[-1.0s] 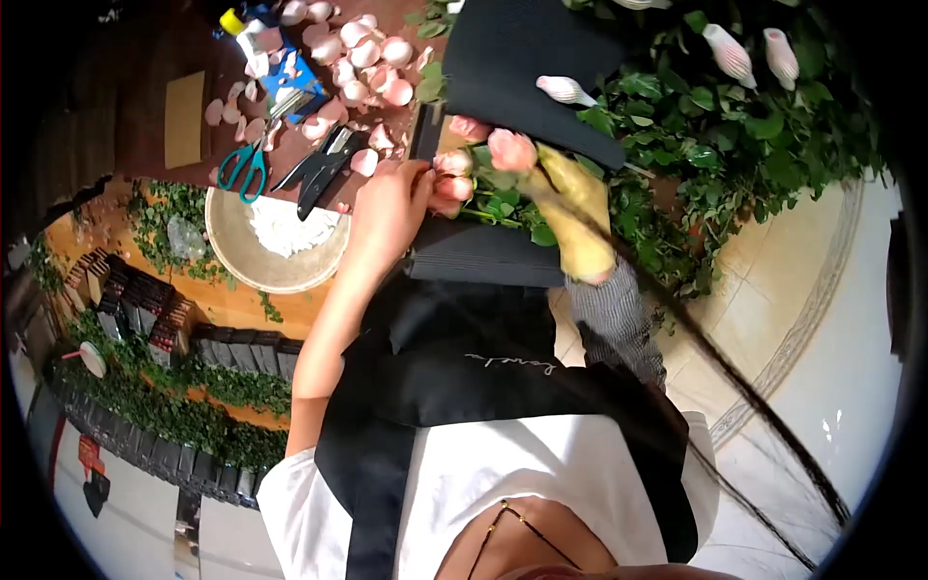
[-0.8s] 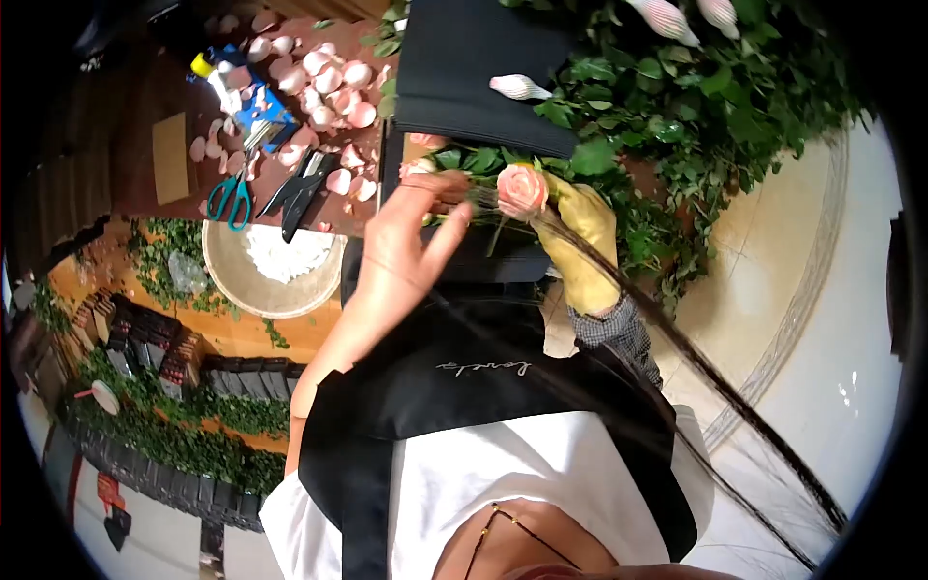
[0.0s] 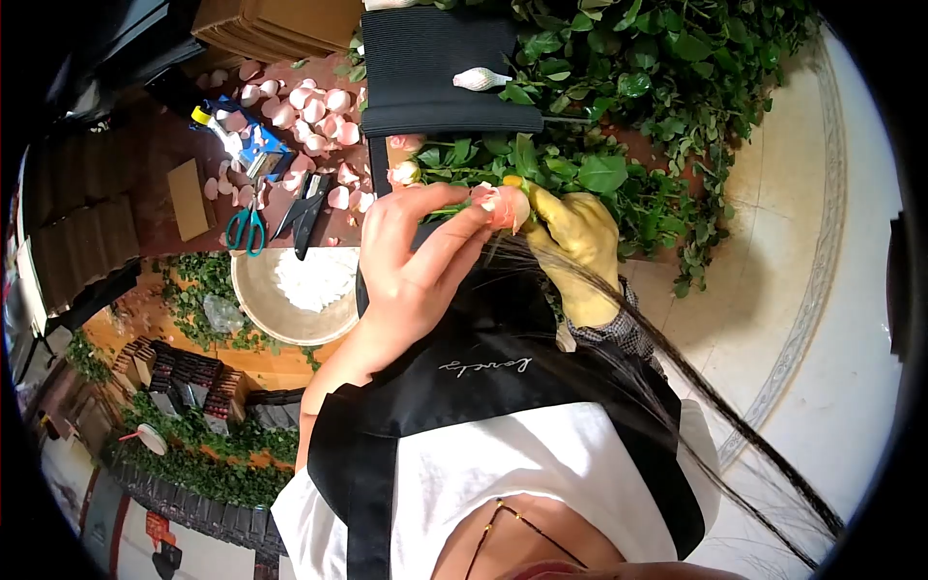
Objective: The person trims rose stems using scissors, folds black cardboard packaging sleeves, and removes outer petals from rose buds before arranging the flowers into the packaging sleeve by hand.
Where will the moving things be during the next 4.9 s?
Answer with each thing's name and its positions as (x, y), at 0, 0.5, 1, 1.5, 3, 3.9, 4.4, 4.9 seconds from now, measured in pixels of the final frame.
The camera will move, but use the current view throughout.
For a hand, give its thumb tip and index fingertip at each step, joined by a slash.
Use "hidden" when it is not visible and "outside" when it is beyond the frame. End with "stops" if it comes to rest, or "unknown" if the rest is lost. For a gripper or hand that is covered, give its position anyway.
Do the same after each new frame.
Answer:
pink rose with leafy stem: (503, 207) (495, 223) (492, 221) (487, 221) (479, 224) (405, 153) stops
left hand: (477, 229)/(479, 210) (470, 244)/(479, 231) (319, 176)/(310, 188) (439, 215)/(436, 211) (438, 230)/(446, 222) (385, 192)/(386, 186) (418, 206)/(416, 193) (391, 175)/(375, 156)
right hand: (523, 214)/(520, 180) (513, 230)/(511, 197) (517, 230)/(511, 197) (516, 229)/(509, 196) (513, 231)/(504, 200) (415, 192)/(434, 169) (422, 198)/(437, 173) (438, 172)/(433, 150)

